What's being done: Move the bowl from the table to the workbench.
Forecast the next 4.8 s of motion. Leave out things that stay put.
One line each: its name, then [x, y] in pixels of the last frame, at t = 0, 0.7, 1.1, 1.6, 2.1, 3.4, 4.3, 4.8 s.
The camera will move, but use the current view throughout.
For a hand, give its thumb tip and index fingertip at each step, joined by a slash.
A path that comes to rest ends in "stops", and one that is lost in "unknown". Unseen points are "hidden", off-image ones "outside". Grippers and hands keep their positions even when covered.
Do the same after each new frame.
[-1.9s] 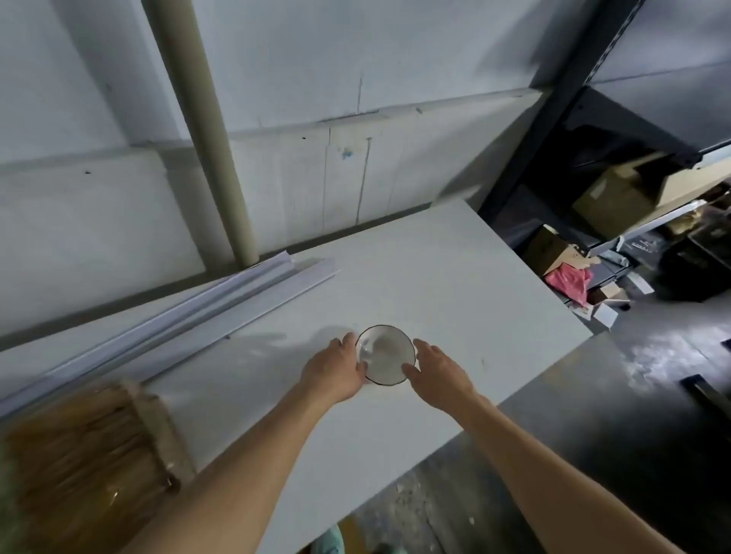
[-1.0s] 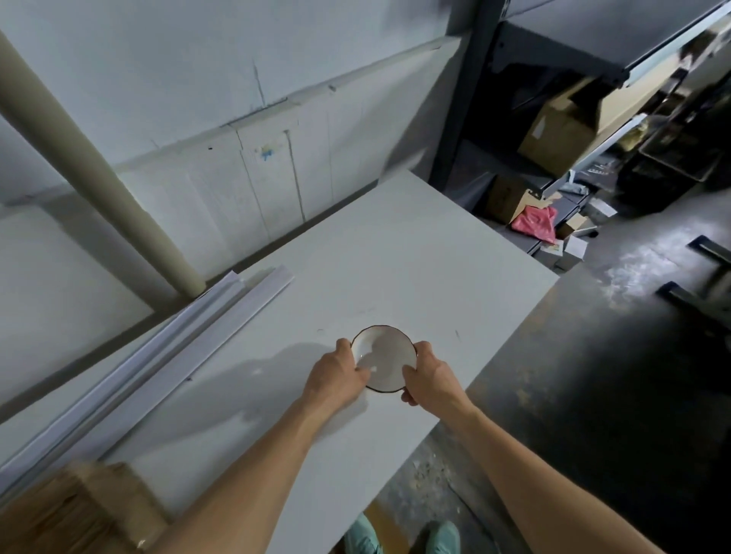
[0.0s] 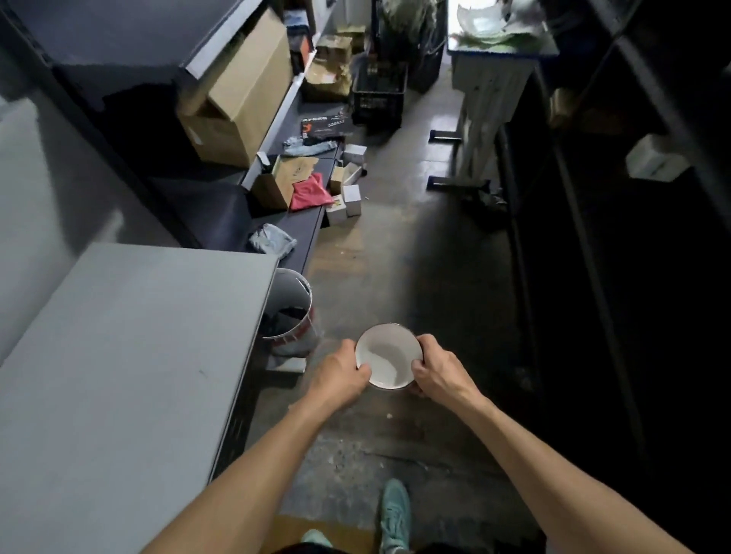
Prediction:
white bowl with brown rim: [388, 356] [421, 266] [391, 206] [402, 164] [427, 124] [432, 24] outside outside
left hand: [368, 364]/[357, 359] [401, 262]/[397, 266] [375, 202]/[375, 205] [384, 164]/[387, 160] [412, 123]/[412, 122] [422, 24]/[420, 26] outside outside
right hand: [419, 360]/[412, 350] [448, 271]/[440, 269] [416, 210]/[410, 209] [421, 165]/[417, 165] [445, 120]/[440, 122] [443, 15]/[441, 21] outside outside

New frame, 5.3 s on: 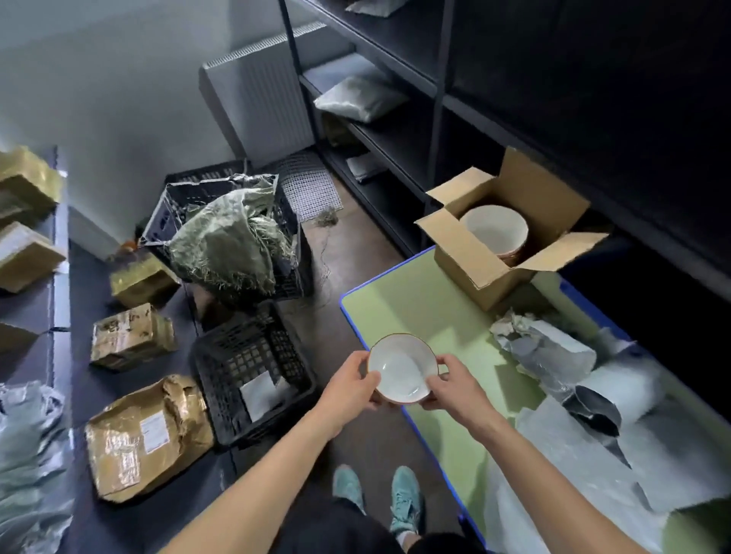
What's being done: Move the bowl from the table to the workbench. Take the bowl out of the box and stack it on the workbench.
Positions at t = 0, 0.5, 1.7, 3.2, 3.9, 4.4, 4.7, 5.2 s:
white bowl with brown rim: [402, 368] [414, 333] [415, 320] stops
white bowl with red rim: [495, 232] [495, 232] [495, 232] [495, 232] [492, 225] [501, 206] [493, 210] [438, 269]
left hand: [376, 374]/[379, 360] [389, 329]/[398, 319] [399, 300]/[413, 294] [463, 211]/[475, 201] [471, 221]/[477, 194] [477, 188]/[484, 181] [469, 187]/[482, 182] [408, 247]/[416, 239]
right hand: [432, 383]/[425, 368] [436, 351]/[439, 335] [429, 338]/[437, 337] [496, 236]/[503, 243] [505, 248]/[539, 235] [528, 226]/[541, 217] [518, 232]/[532, 215] [466, 295]/[472, 279]

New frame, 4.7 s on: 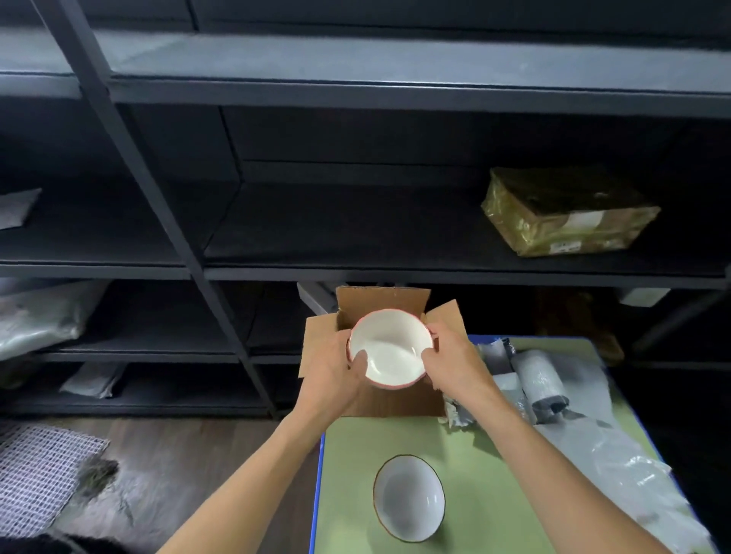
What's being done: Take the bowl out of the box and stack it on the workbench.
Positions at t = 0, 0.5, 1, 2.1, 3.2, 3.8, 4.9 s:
white bowl with red rim: [391, 348] [414, 442] [409, 488] [398, 494] stops
white bowl with dark rim: hidden [377, 353] [377, 353] [377, 353] [377, 353] [372, 353] [403, 366]
left hand: [364, 350]/[364, 335] [378, 457]/[375, 442] [373, 497]/[373, 478] [366, 485]/[365, 462] [368, 371]/[338, 351] [369, 371]/[339, 344] [365, 375]/[370, 356]
right hand: [434, 352]/[422, 330] [461, 441]/[442, 419] [451, 487]/[442, 465] [435, 491]/[432, 467] [403, 359]/[405, 354] [403, 356]/[401, 326] [447, 371]/[435, 344]

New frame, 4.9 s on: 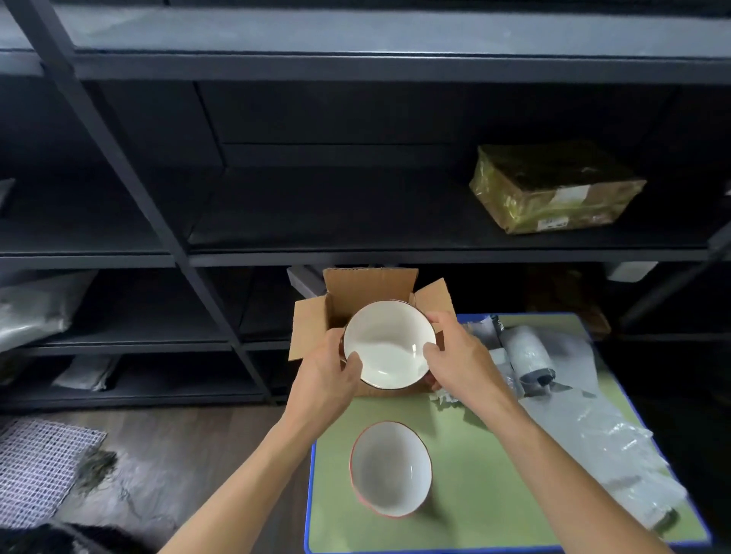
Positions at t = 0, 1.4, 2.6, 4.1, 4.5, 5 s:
white bowl with dark rim: [389, 344] [391, 464] [390, 473] stops
white bowl with dark rim: hidden [366, 337] [366, 337] [375, 317] [391, 381] [396, 452]
left hand: [353, 354]/[357, 335] [359, 466]/[356, 447] [350, 345]/[325, 329] [348, 321]/[348, 315] [353, 387]/[356, 384] [353, 454]/[349, 456]
right hand: [434, 347]/[421, 321] [431, 462]/[427, 441] [378, 336]/[387, 328] [417, 312]/[407, 295] [442, 380]/[426, 358] [444, 453]/[432, 428]

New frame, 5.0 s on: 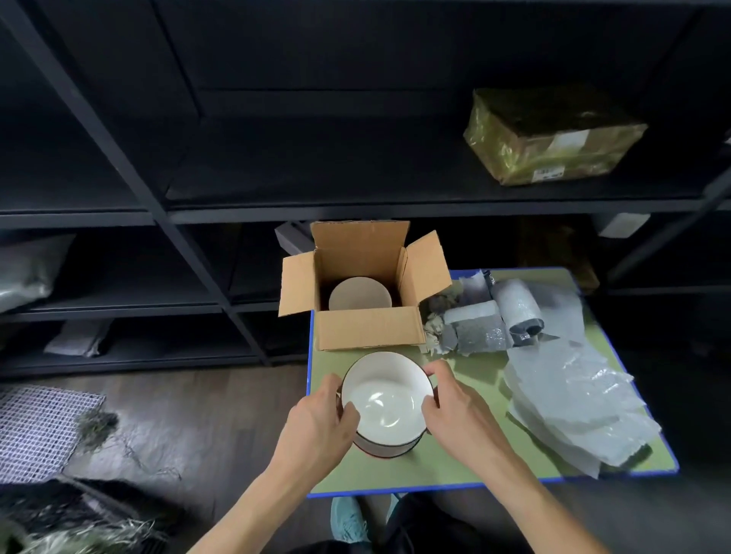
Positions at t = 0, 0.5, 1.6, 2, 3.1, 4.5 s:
white bowl with dark rim: [387, 399] [384, 408] [389, 426] stops
white bowl with dark rim: [360, 295] [360, 295] [360, 295] [353, 296] [354, 270] [386, 400]
left hand: [346, 401]/[342, 404] [346, 406]/[340, 395] [347, 302]/[317, 288] [348, 303]/[312, 279] [335, 291]/[315, 284] [346, 407]/[343, 393]
right hand: [434, 398]/[423, 376] [427, 410]/[419, 386] [391, 295]/[387, 292] [377, 298]/[382, 300] [394, 261]/[391, 251] [432, 397]/[423, 379]

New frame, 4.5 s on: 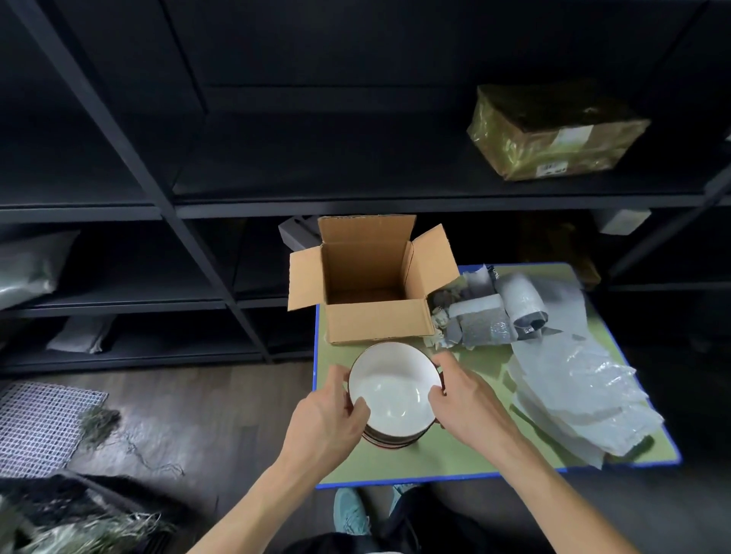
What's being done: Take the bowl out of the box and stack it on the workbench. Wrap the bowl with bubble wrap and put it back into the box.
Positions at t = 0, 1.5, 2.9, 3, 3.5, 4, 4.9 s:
white bowl with dark rim: [394, 390] [391, 395] [391, 395] [391, 395] [391, 395] [391, 395] [395, 374]
bubble wrap sheet: [580, 385] [580, 385] [573, 374] [572, 372] [555, 361] [501, 341] [479, 334]
left hand: [355, 396]/[353, 382] [457, 354]/[453, 348] [528, 360]/[527, 366] [528, 357]/[527, 364] [510, 327]/[512, 336] [440, 318]/[445, 322] [360, 341]/[359, 344]
right hand: [440, 386]/[431, 369] [497, 377]/[487, 363] [605, 382]/[601, 364] [603, 377]/[605, 357] [573, 345]/[571, 344] [530, 326]/[561, 331] [505, 337]/[499, 325]

